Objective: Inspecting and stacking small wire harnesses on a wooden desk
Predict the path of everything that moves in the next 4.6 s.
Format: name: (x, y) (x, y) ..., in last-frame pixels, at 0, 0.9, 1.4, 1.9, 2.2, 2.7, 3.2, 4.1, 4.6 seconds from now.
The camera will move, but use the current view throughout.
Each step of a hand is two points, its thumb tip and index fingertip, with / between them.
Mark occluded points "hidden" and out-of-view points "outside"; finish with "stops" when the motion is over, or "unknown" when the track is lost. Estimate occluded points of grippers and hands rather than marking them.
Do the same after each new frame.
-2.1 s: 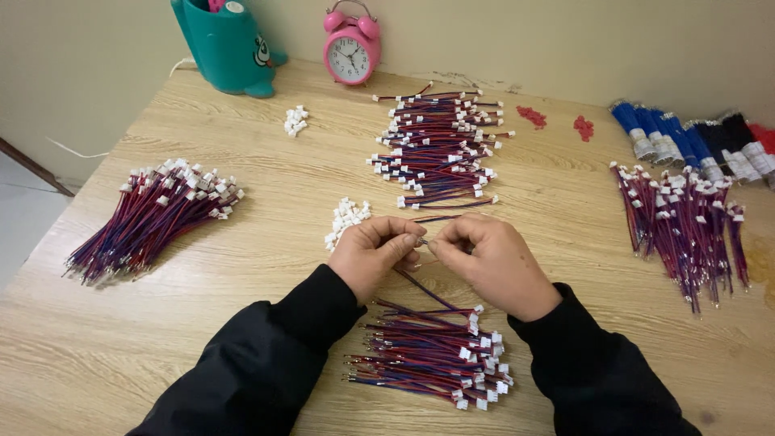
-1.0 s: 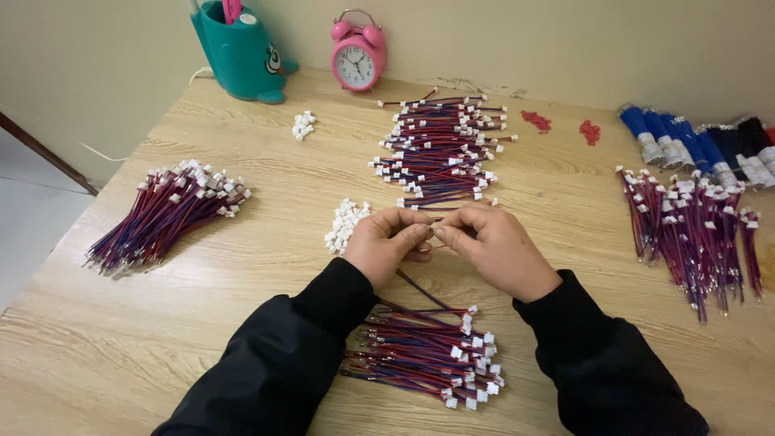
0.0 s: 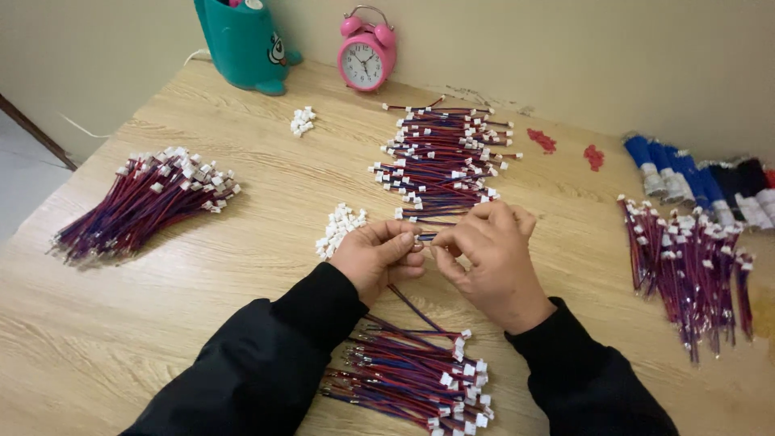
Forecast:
red and blue wire harness: (418, 331) (418, 331) (418, 331) (421, 328) (436, 322) (469, 256) (460, 272) (459, 255) (441, 264)
left hand: (412, 236)/(417, 232) (417, 240)/(420, 235) (411, 231)/(416, 211) (419, 310)/(412, 294) (418, 312)/(408, 293) (386, 260)/(401, 228) (450, 273)/(454, 268) (419, 259)/(417, 256) (431, 258)/(433, 253)
right hand: (439, 244)/(438, 247) (435, 243)/(436, 246) (450, 255)/(443, 239) (456, 333)/(460, 324) (459, 325)/(473, 322) (517, 268)/(513, 272) (474, 272)/(465, 265) (499, 239)/(498, 213) (452, 264)/(450, 270)

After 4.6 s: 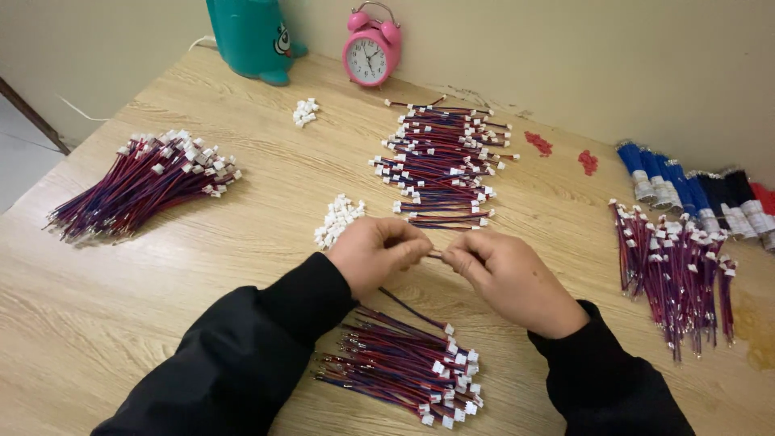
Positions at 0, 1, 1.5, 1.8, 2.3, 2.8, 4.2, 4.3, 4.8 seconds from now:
red and blue wire harness: (437, 254) (444, 245) (429, 247) (420, 251) (421, 258) (430, 256) (435, 252) stops
small white plastic connector: hidden hidden hidden hidden hidden (395, 221) (420, 242) stops
left hand: (427, 249)/(429, 245) (425, 243)/(427, 238) (417, 246)/(419, 240) (355, 198)/(361, 185) (361, 229)/(360, 225) (396, 226)/(397, 218) (415, 243)/(415, 230) stops
right hand: (448, 254)/(445, 260) (456, 238)/(443, 224) (434, 246)/(431, 246) (424, 246)/(419, 249) (421, 255)/(417, 260) (429, 254)/(425, 258) (436, 252)/(440, 255) stops

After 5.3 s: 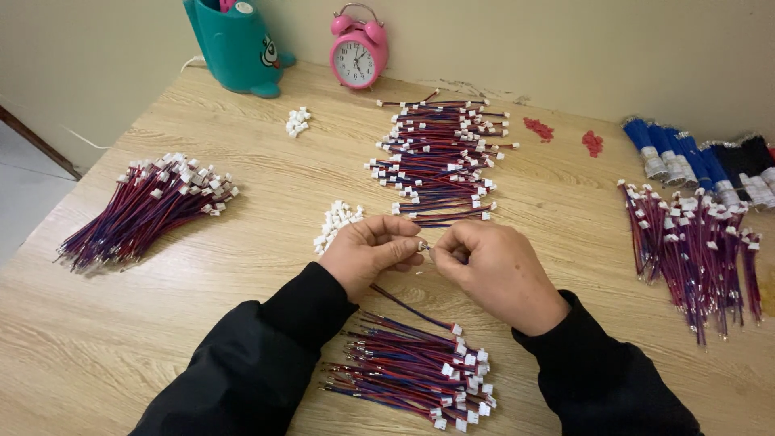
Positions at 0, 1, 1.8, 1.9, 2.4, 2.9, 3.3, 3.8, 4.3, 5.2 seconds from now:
red and blue wire harness: (434, 254) (432, 254) (429, 234) (429, 235) (425, 230) (429, 232) (428, 233) (428, 240) (433, 236) (437, 241)
red and blue wire harness: (413, 310) (413, 310) (413, 310) (413, 310) (413, 310) (413, 310) (413, 310) (413, 310) (413, 310) (454, 304)
small white plastic connector: (423, 245) (424, 249) (415, 229) (415, 230) (413, 231) (415, 232) (414, 233) (421, 241) (412, 238) (398, 232)
left hand: (416, 245)/(415, 231) (419, 248)/(420, 238) (409, 229)/(413, 218) (410, 230)/(414, 223) (408, 230)/(415, 223) (408, 232)/(416, 225) (409, 232)/(416, 225) (421, 244)/(424, 236) (409, 228)/(411, 220) (451, 305)/(452, 287)
right hand: (436, 257)/(441, 258) (437, 252)/(435, 252) (430, 247)/(423, 240) (429, 245)/(425, 241) (429, 238)/(432, 245) (437, 238)/(437, 243) (437, 238)/(437, 243) (427, 240)/(430, 243) (449, 244)/(448, 242) (454, 320)/(465, 316)

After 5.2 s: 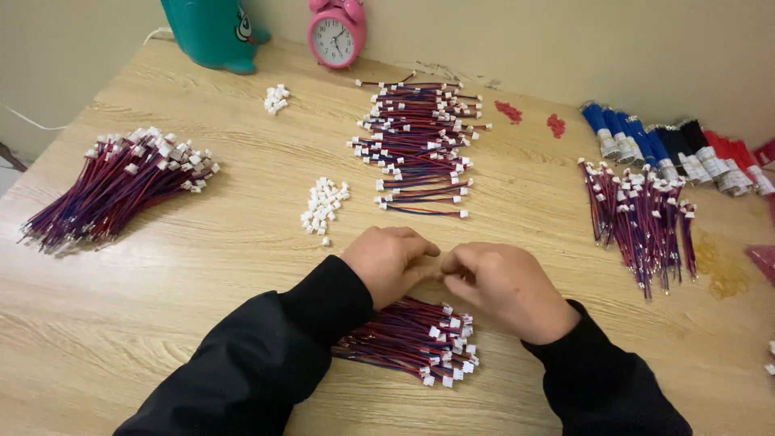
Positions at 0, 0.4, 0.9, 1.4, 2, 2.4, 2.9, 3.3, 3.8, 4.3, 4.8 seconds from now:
red and blue wire harness: (438, 269) (446, 247) (448, 230) (431, 231) (421, 220) (420, 212) (413, 224) (405, 236) stops
small white plastic connector: hidden hidden hidden hidden hidden hidden hidden hidden hidden (369, 197) (395, 228)
left hand: (436, 271)/(436, 255) (436, 250)/(440, 246) (414, 240)/(416, 238) (405, 233)/(406, 230) (411, 223)/(410, 220) (411, 221)/(407, 218) (407, 223)/(408, 217) (374, 215)/(381, 206) (353, 188)/(341, 183) (369, 206)/(367, 197) (394, 231)/(394, 220)
right hand: (441, 282)/(450, 278) (453, 250)/(447, 238) (472, 231)/(470, 213) (448, 227)/(442, 212) (432, 221)/(427, 225) (434, 216)/(427, 218) (420, 226)/(413, 224) (410, 235)/(406, 239) (412, 240)/(408, 244) (416, 236)/(413, 238) (416, 233)/(415, 236)

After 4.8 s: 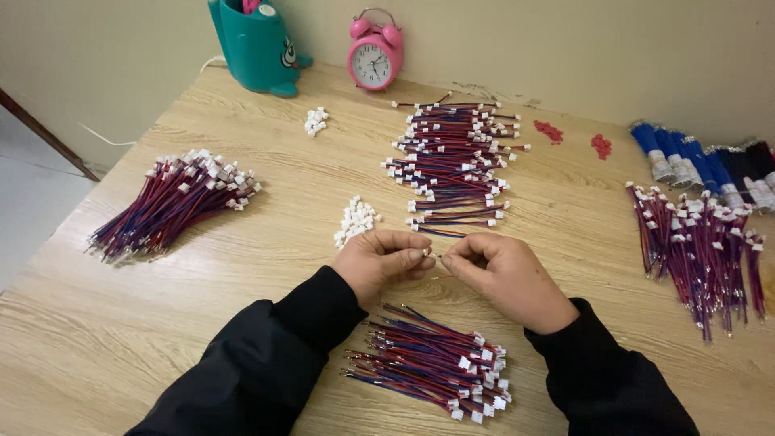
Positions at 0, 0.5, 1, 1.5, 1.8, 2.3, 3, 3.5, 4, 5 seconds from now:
left hand: (425, 255)/(426, 244) (425, 262)/(429, 251) (425, 262)/(429, 252) (426, 261)/(429, 252) (424, 262)/(427, 253) (427, 266)/(429, 255) (430, 267)/(432, 249) (430, 265)/(434, 250) (426, 262)/(432, 254) (433, 256)/(434, 258)

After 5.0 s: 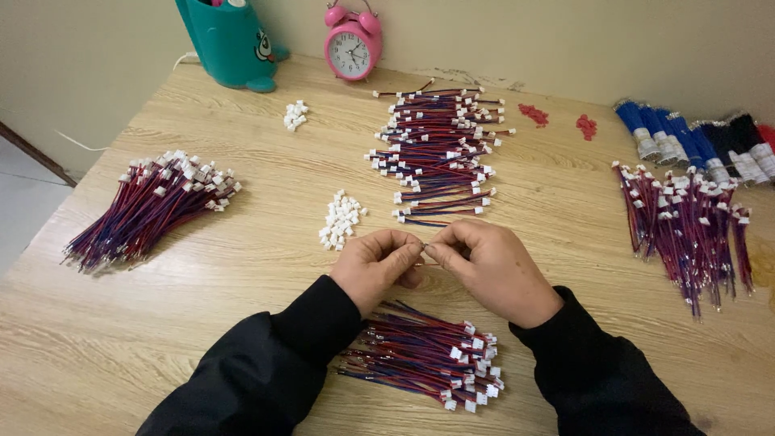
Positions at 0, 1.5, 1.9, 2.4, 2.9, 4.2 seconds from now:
left hand: (420, 247)/(421, 249) (416, 243)/(419, 247) (416, 244)/(418, 248) (405, 242)/(411, 234) (411, 249)/(417, 242) (416, 254)/(419, 245)

